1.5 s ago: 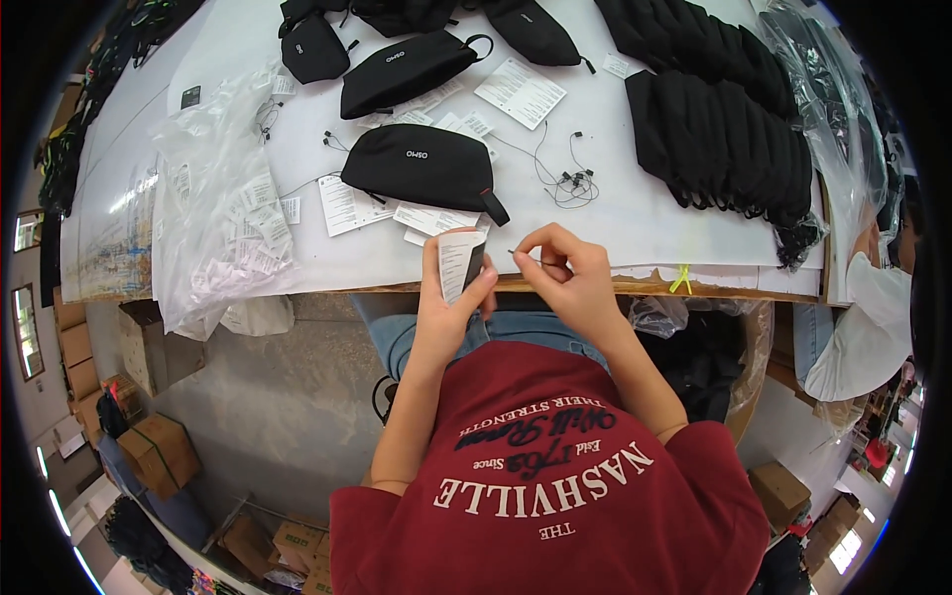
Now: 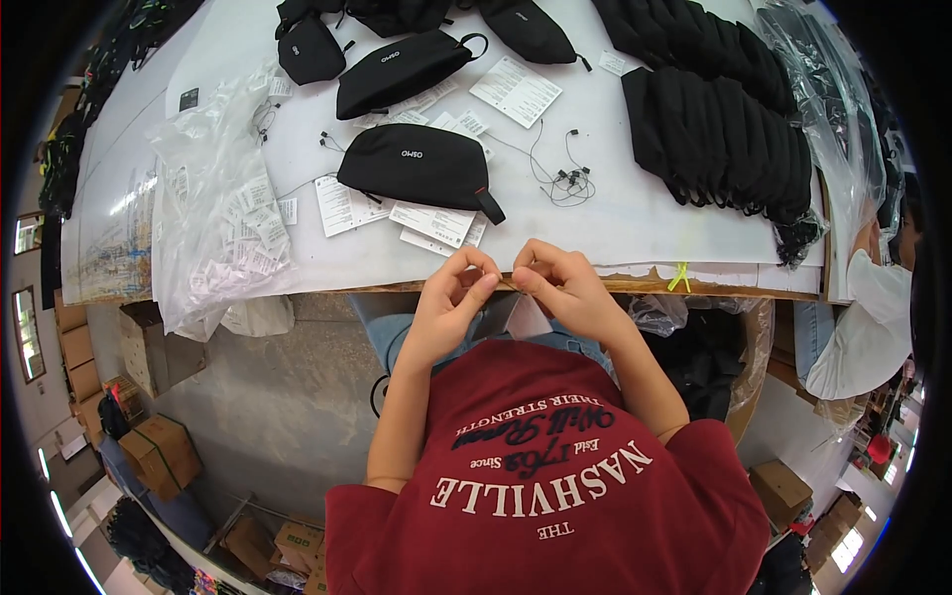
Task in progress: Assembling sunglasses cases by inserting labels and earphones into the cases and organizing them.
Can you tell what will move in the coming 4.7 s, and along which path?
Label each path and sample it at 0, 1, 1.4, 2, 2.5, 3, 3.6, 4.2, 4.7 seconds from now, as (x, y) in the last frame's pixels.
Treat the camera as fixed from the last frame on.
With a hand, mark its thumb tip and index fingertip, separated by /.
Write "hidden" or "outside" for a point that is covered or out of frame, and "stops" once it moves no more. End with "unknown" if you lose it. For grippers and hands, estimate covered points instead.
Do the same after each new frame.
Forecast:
black zippered sunglasses case: (415, 165) (416, 193) (411, 203) (411, 203) (411, 203) (411, 203) (407, 201) (440, 241) (451, 258)
gray and white hang tag: (525, 317) (472, 287) (511, 250) (500, 253) (502, 247) (503, 286) (526, 335) (532, 319) (536, 317)
thin black tag string: (506, 278) (478, 261) (494, 251) (491, 267) (490, 274) hidden hidden hidden hidden
left hand: (495, 280)/(497, 281) (464, 262)/(462, 258) (437, 263)/(435, 256) (487, 269)/(483, 265) (491, 274)/(485, 271) (493, 314)/(486, 305) (499, 334)/(497, 323) (430, 261)/(439, 235) (439, 288)/(452, 267)
right hand: (511, 283)/(517, 284) (492, 269)/(491, 260) (540, 250)/(545, 241) (513, 269)/(515, 262) (510, 272)/(513, 268) (483, 261)/(478, 234) (448, 243)/(445, 203) (495, 244)/(485, 226) (502, 230)/(493, 218)

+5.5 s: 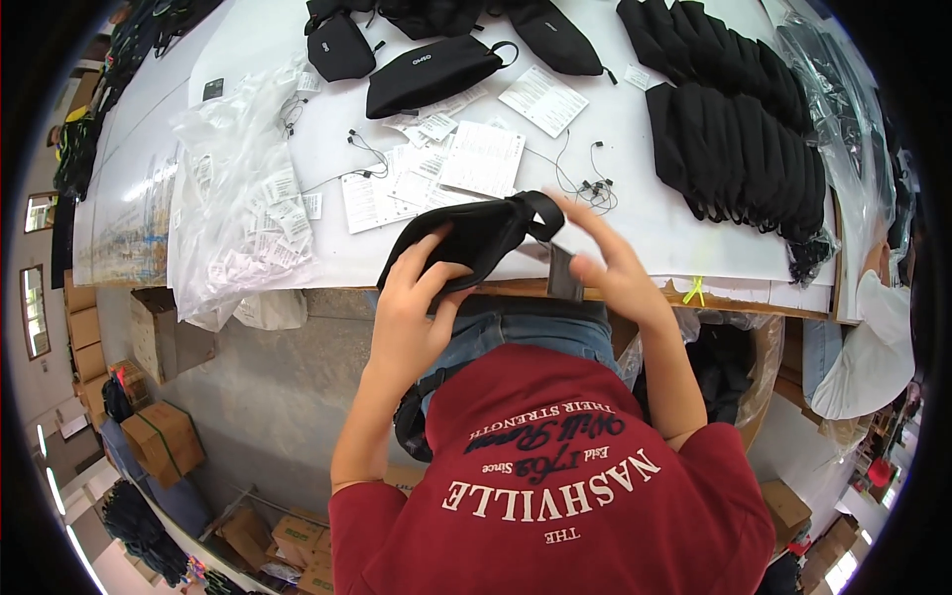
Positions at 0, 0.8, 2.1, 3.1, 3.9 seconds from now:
black zippered sunglasses case: (458, 247) (466, 262) (528, 306) (544, 249) (443, 210)
gray and white hang tag: (564, 275) (699, 213) hidden hidden hidden
left hand: (464, 289)/(461, 272) (450, 301)/(449, 281) (517, 333)/(527, 319) (512, 194)/(509, 175) (420, 223)/(435, 197)
right hand: (564, 259)/(556, 207) (744, 237)/(665, 189) (548, 326)/(560, 312) (586, 290)/(590, 271) (555, 237)/(543, 210)

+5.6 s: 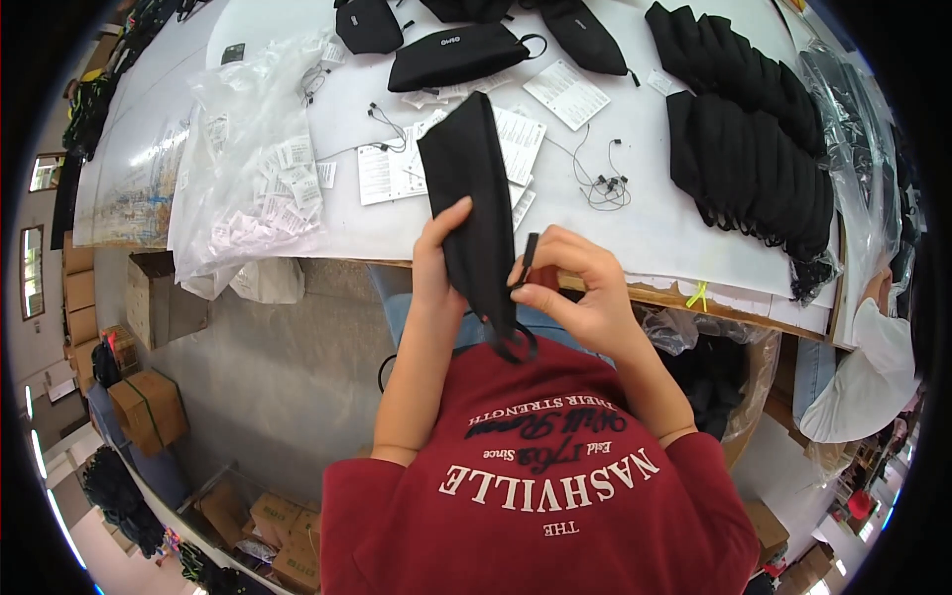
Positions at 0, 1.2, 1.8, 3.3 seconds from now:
black zippered sunglasses case: (470, 208) (550, 264) (865, 233) (812, 208)
left hand: (463, 203)/(484, 197) (479, 285)/(473, 243) (509, 282)/(523, 272) (608, 246)/(609, 237)
right hand: (522, 285)/(530, 272) (625, 264)/(634, 239) (848, 240)/(863, 244) (804, 225)/(807, 210)

